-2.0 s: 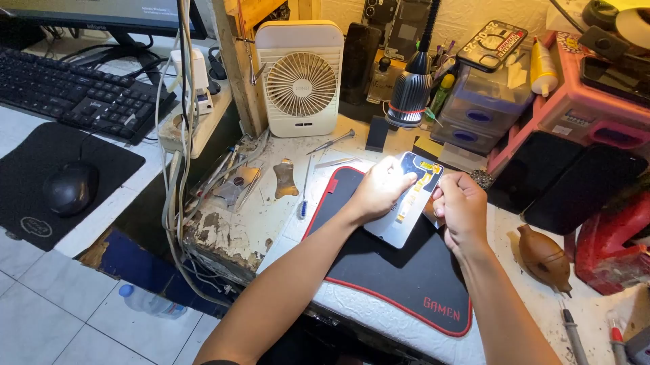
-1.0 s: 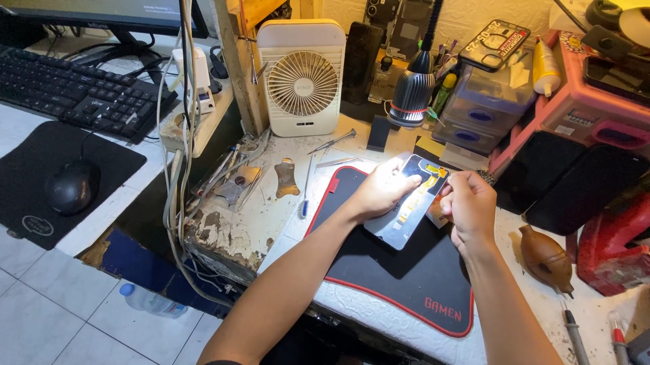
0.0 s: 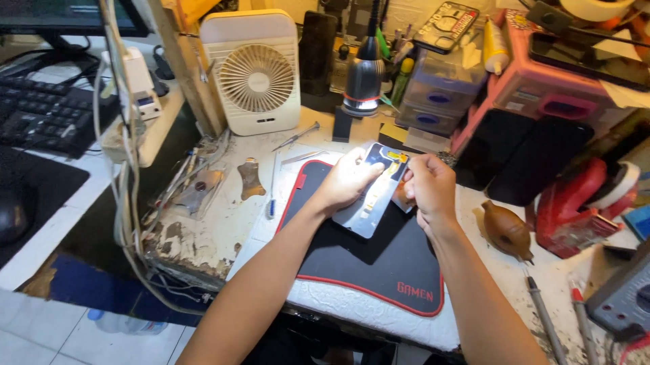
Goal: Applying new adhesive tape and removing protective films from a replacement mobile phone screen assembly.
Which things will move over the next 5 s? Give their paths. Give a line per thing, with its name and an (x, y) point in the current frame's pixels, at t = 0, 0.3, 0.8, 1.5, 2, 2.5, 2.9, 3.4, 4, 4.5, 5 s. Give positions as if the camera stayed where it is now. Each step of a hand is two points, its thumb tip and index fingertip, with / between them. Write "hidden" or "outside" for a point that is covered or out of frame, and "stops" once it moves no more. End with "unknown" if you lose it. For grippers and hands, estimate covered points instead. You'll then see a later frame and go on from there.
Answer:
phone screen assembly with flex cable: (372, 191) (368, 186) (365, 181) (365, 181) (370, 184) (373, 188) (373, 187) (353, 165) (351, 163) (351, 163) (363, 171)
left hand: (391, 165)/(380, 166) (378, 158)/(370, 162) (370, 154)/(364, 159) (368, 154)/(362, 158) (380, 156)/(373, 160) (387, 165)/(376, 169) (384, 163)/(376, 165) (357, 141)/(360, 143) (354, 137)/(349, 144) (355, 136)/(352, 135) (374, 149)/(365, 144)
right hand: (412, 167)/(406, 171) (399, 172)/(396, 180) (394, 170)/(387, 177) (392, 173)/(388, 180) (405, 157)/(396, 162) (407, 162)/(407, 172) (413, 160)/(408, 169) (394, 162)/(387, 180) (369, 302)/(366, 296) (374, 179)/(372, 193) (393, 170)/(387, 171)

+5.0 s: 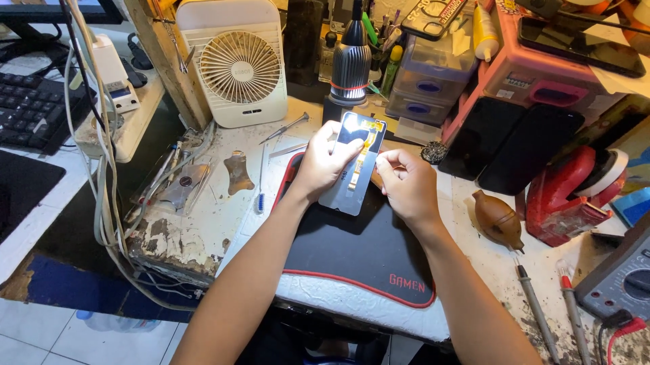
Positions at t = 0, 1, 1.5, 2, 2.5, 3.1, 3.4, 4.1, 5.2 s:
phone screen assembly with flex cable: (352, 163) (337, 151) (344, 150) (341, 152) (342, 152) (349, 155) (347, 154) (348, 155) (362, 172)
left hand: (363, 140)/(354, 135) (339, 125)/(342, 124) (341, 128)/(345, 130) (340, 126)/(343, 131) (344, 124)/(339, 130) (350, 128)/(344, 134) (347, 128)/(342, 134) (349, 131)/(343, 137) (372, 148)/(361, 152)
right hand: (383, 162)/(377, 162) (363, 172)/(358, 197) (344, 176)/(346, 160) (349, 173)/(350, 157) (362, 171)/(356, 162) (373, 166)/(362, 173) (369, 165)/(359, 175) (367, 169)/(359, 172) (390, 160)/(384, 166)

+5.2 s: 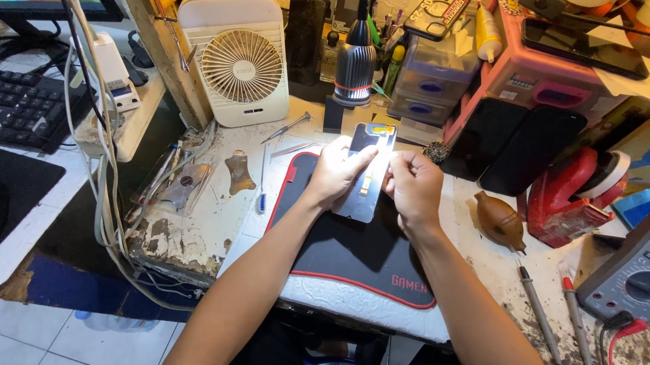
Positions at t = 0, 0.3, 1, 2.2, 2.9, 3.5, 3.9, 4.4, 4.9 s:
phone screen assembly with flex cable: (365, 172) (370, 182) (347, 158) (354, 168) (355, 167) (352, 162) (351, 164) (352, 166) (362, 171)
left hand: (375, 148)/(364, 152) (394, 153)/(381, 153) (354, 133)/(345, 140) (367, 146)/(355, 149) (368, 144)/(358, 150) (361, 143)/(354, 148) (362, 142)/(354, 150) (360, 144)/(355, 152) (379, 155)/(375, 152)
right hand: (393, 160)/(387, 166) (408, 153)/(402, 153) (368, 172)/(364, 180) (380, 170)/(374, 174) (377, 168)/(373, 175) (408, 147)/(387, 158) (387, 163)/(376, 133) (385, 157)/(379, 155) (386, 155)/(387, 155)

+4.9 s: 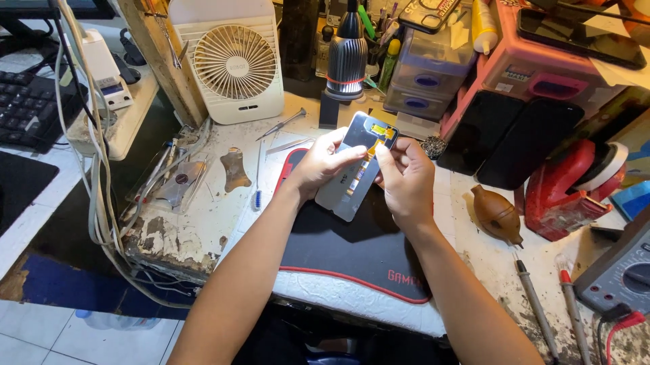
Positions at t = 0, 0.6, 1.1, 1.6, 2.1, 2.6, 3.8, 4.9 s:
phone screen assembly with flex cable: (357, 165) (361, 156) (359, 157) (354, 148) (385, 133) (357, 126) (358, 165) (357, 169)
left hand: (374, 149)/(370, 146) (359, 141)/(363, 130) (340, 128)/(345, 115) (331, 119)/(333, 108) (362, 170)/(373, 137) (341, 121)/(342, 118) (360, 158)/(367, 137) (357, 161)/(367, 145)
right hand: (382, 149)/(383, 149) (380, 150)/(380, 140) (373, 155)/(372, 146) (368, 157)/(370, 157) (394, 136)/(394, 136) (351, 165)/(360, 147) (401, 142)/(385, 143) (392, 151)/(387, 136)

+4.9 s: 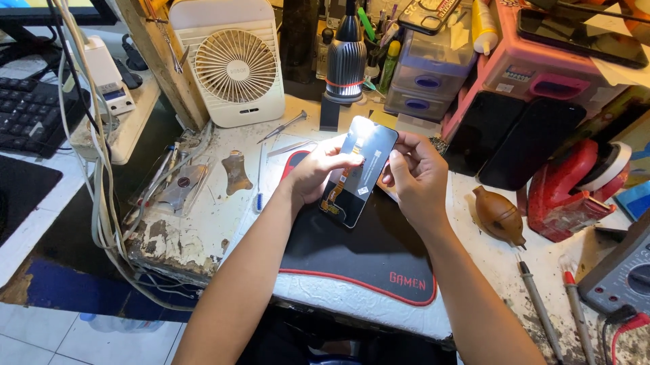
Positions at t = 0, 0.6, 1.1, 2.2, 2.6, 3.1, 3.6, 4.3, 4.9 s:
phone screen assembly with flex cable: (359, 171) (359, 168) (361, 179) (366, 176) (367, 177) (370, 182) (359, 166) stops
left hand: (358, 163)/(367, 147) (358, 165)/(366, 151) (362, 170)/(370, 160) (369, 158)/(373, 148) (371, 161)/(374, 144) (375, 170)/(377, 146) (364, 167)/(372, 144) (365, 166)/(373, 147) (364, 160)/(368, 141)
right hand: (393, 153)/(387, 138) (399, 149)/(390, 145) (398, 146)/(385, 150) (390, 150)/(385, 137) (394, 146)/(386, 138) (402, 143)/(390, 149) (398, 143)/(385, 147) (400, 144)/(386, 150) (393, 149)/(381, 152)

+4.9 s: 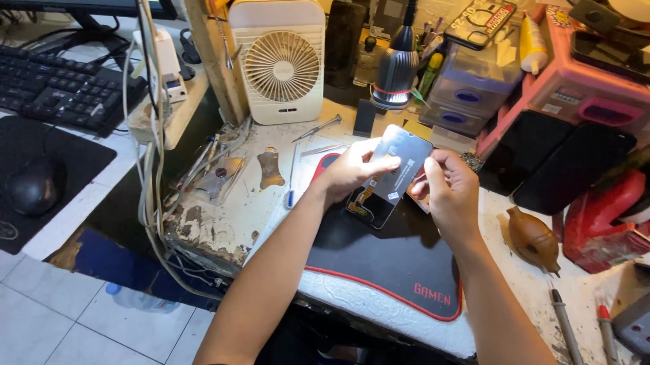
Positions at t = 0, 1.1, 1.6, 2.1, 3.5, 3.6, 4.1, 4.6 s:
phone screen assembly with flex cable: (389, 176) (397, 179) (398, 179) (415, 178) (388, 136) (385, 134) stops
left hand: (398, 169)/(403, 150) (397, 169)/(408, 154) (393, 167)/(404, 158) (410, 190)/(418, 150) (387, 144)/(382, 116) (386, 143)/(381, 113) (390, 146)/(382, 112) (393, 143)/(386, 118)
right hand: (431, 160)/(418, 162) (427, 159)/(419, 164) (428, 158)/(419, 164) (447, 150)/(435, 156) (409, 178)/(402, 157) (408, 178)/(401, 155) (411, 174)/(399, 154) (414, 173)/(406, 150)

